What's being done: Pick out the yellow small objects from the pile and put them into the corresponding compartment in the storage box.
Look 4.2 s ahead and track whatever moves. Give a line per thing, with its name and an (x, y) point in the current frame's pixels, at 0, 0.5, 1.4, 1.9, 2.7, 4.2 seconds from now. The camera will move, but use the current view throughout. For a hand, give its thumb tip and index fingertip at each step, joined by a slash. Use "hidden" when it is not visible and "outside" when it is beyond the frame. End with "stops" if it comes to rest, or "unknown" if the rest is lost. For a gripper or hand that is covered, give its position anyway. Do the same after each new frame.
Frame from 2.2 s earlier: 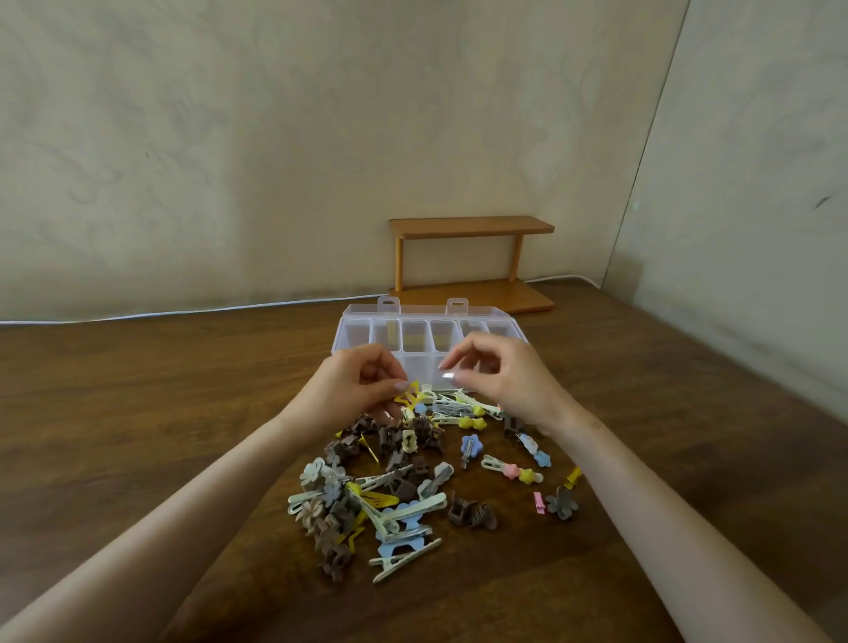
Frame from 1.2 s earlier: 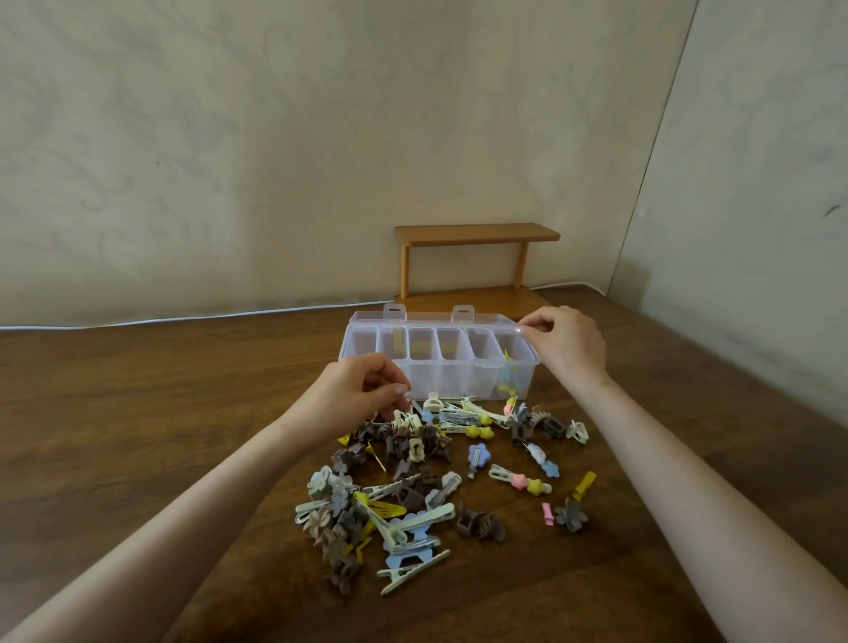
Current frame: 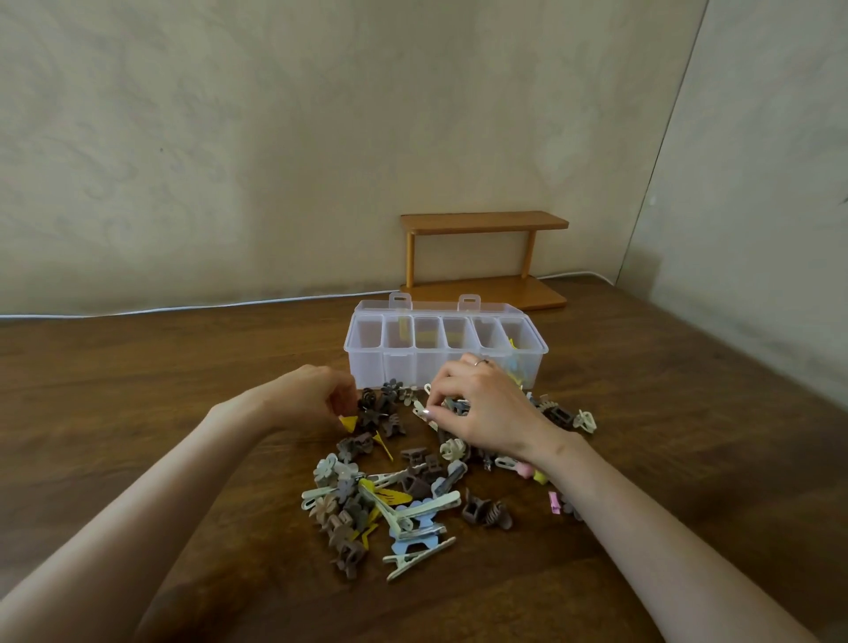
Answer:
yellow snap clip: (392, 496) (392, 496) (407, 478) (420, 472) hidden (528, 325)
blue bone-shaped clip: (417, 538) (417, 538) (417, 538) (416, 537) (451, 512) (451, 512)
white A-shaped alligator clip: (419, 558) (419, 558) (419, 558) (413, 559) (459, 558) (459, 558)
brown claw clip: (348, 562) (348, 562) (348, 562) (353, 559) (410, 549) (410, 549)
yellow star hair clip: hidden hidden hidden (368, 559) (495, 466) (487, 472)
blue clip with round decorations: hidden (427, 507) (435, 504) (437, 506) (498, 457) (511, 468)
clip with pink and yellow beads: (527, 471) hidden hidden hidden (556, 481) (553, 475)
left hand: (351, 427)/(358, 413) (370, 455)/(380, 418) (372, 415)/(370, 399) (315, 588)/(341, 446) (470, 460)/(467, 420) (470, 459)/(465, 442)
right hand: (420, 407)/(428, 414) (386, 464)/(389, 454) (413, 466)/(400, 455) (427, 532)/(399, 445) (532, 426)/(503, 419) (543, 311)/(539, 312)

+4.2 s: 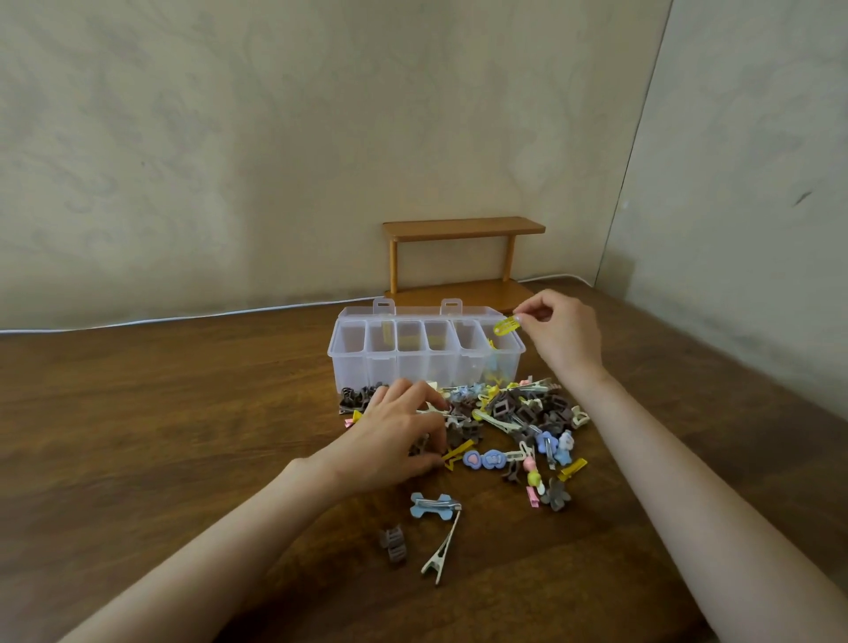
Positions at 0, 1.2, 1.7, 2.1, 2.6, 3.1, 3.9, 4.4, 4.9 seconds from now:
yellow snap clip: (506, 326) hidden hidden hidden hidden hidden hidden hidden (500, 363)
light blue star clip: (466, 392) (466, 392) (466, 392) (466, 392) (466, 392) (466, 392) (497, 336) (476, 320) hidden
left hand: (451, 456)/(447, 441) (421, 453)/(430, 439) (405, 413)/(409, 410) (379, 419)/(396, 410) (370, 402)/(382, 393) (363, 418)/(368, 418) (408, 399)/(438, 412) (419, 397)/(428, 386) (418, 405)/(429, 390)
right hand: (519, 312)/(515, 314) (478, 374)/(468, 376) (490, 381)/(478, 380) (484, 402)/(451, 403) (485, 387)/(465, 396) (479, 395)/(456, 379) (508, 354)/(502, 337) (484, 325)/(486, 311) (518, 350)/(510, 346)

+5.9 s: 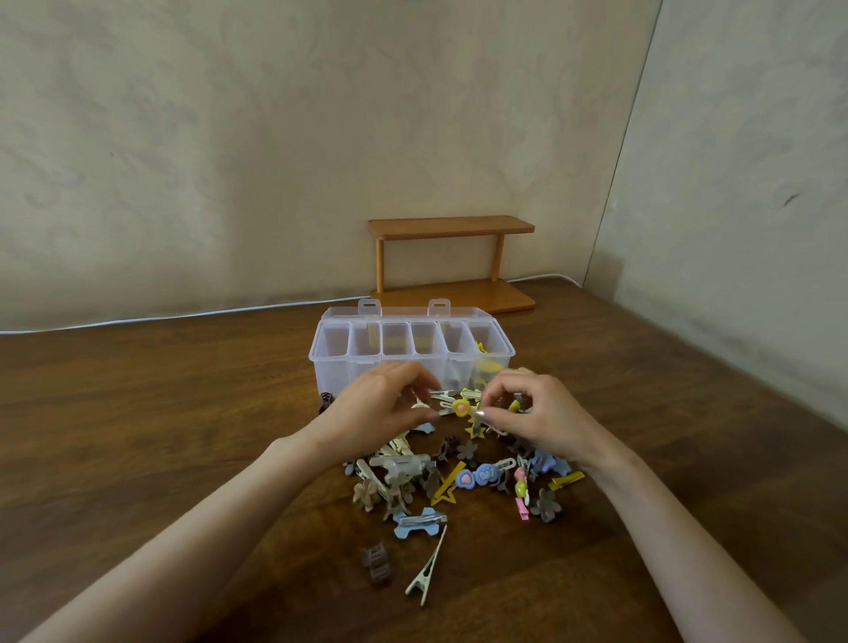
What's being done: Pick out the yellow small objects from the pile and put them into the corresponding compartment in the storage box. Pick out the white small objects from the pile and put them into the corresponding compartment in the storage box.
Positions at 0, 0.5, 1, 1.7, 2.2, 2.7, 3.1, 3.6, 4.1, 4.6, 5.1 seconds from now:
white clip with yellow flower: (448, 407) (422, 355) (420, 338) hidden hidden hidden hidden hidden hidden hidden hidden
white clip with pale yellow decoration: (479, 395) (479, 395) (477, 398) (477, 400) (474, 378) (441, 341) hidden hidden hidden hidden hidden
white clip with yellow bead: (461, 407) (461, 407) (461, 407) (461, 407) (457, 415) (424, 379) (403, 333) (409, 328) hidden hidden hidden
left hand: (438, 408)/(443, 388) (406, 340)/(411, 338) (424, 312)/(424, 312) (428, 363)/(433, 360) (445, 409)/(445, 400) (417, 364)/(417, 366) (385, 327)/(390, 328) (392, 329)/(384, 331) (424, 331)/(416, 333) (403, 343)/(404, 347) (395, 357)/(398, 357)
right hand: (474, 415)/(479, 417) (497, 388)/(486, 379) (492, 399)/(490, 395) (496, 398)/(495, 400) (495, 388)/(493, 393) (461, 331)/(465, 345) (442, 324)/(446, 332) (446, 383)/(443, 375) (444, 397)/(449, 391) (451, 389)/(452, 389) (455, 374)/(461, 376)

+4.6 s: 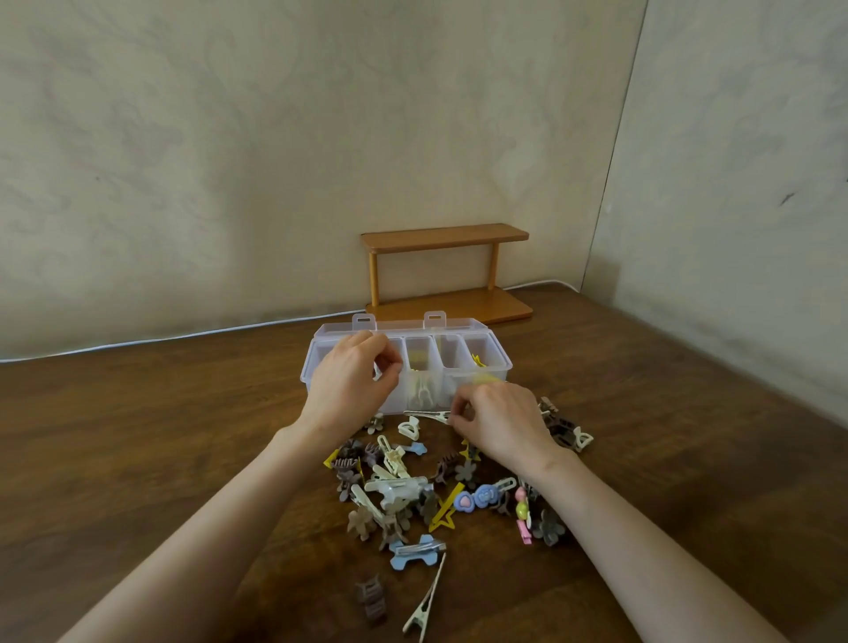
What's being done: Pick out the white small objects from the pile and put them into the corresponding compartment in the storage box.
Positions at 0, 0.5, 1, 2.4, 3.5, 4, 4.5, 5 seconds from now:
long white alligator clip: (428, 416) (433, 397) (438, 373) hidden hidden hidden hidden hidden
cream alligator clip: (392, 457) (392, 457) (392, 457) (392, 457) (399, 386) (420, 349) hidden hidden
left hand: (396, 361)/(397, 364) (389, 375)/(392, 375) (395, 408)/(396, 405) (392, 438)/(394, 433) (373, 371)/(377, 370) (410, 317)/(414, 319) (412, 345)/(413, 336) (408, 383)/(413, 368)
right hand: (447, 405)/(449, 405) (451, 391)/(457, 392) (464, 369)/(465, 370) (451, 387)/(441, 383) (421, 430)/(421, 409) (456, 383)/(448, 379) (466, 388)/(457, 380) (459, 399)/(449, 393)

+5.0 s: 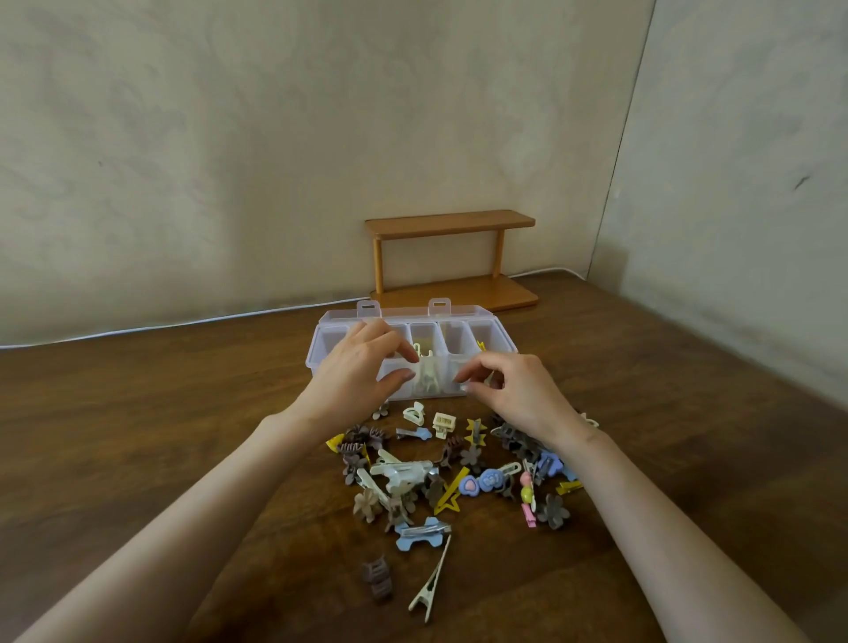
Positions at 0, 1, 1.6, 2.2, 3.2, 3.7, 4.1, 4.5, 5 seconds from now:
long white alligator clip: (395, 469) (403, 463) (411, 430) (407, 353) hidden hidden hidden hidden hidden
long bluish-white alligator clip: (415, 467) (421, 461) (433, 423) (430, 410) (436, 382) (427, 316) hidden hidden hidden
left hand: (413, 369)/(417, 354) (397, 446)/(397, 437) (397, 424)/(398, 416) (390, 340)/(394, 335) (374, 370)/(380, 365) (366, 405)/(372, 394) (363, 414)/(369, 408) (368, 438)/(372, 429) (374, 461)/(381, 458)
right hand: (463, 385)/(454, 379) (424, 449)/(427, 446) (449, 419)/(459, 421) (449, 399)/(451, 400) (460, 360)/(458, 361) (436, 299)/(437, 303) (439, 337)/(439, 345) (432, 368)/(429, 372) (421, 388)/(419, 390)

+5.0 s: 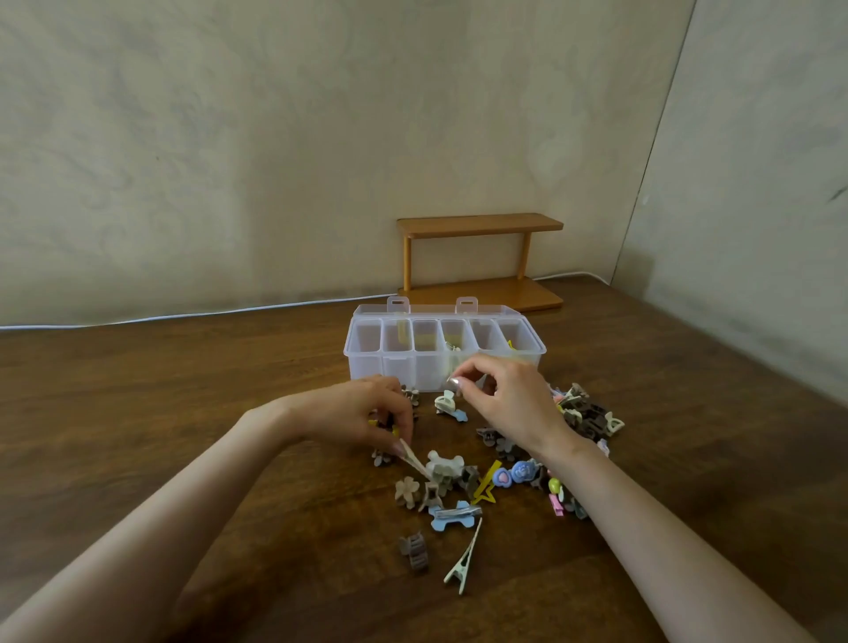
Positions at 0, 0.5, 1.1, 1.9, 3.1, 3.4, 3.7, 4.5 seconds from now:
slim white alligator clip: (413, 459) (426, 367) hidden hidden hidden hidden hidden hidden
small pale yellow clip: hidden hidden hidden hidden (546, 416) (521, 422) (521, 373) (524, 361)
left hand: (409, 446)/(415, 443) (404, 351)/(407, 353) (454, 322)/(447, 325) (408, 329)/(408, 330) (508, 436)/(510, 431) (487, 412)/(477, 423) (486, 404)/(488, 395) (465, 288)/(457, 293)
right hand: (454, 380)/(451, 382) (472, 370)/(467, 373) (478, 363)/(473, 365) (485, 359)/(478, 360) (543, 411)/(531, 408) (522, 418)/(519, 414) (527, 386)/(525, 381) (539, 361)/(533, 369)

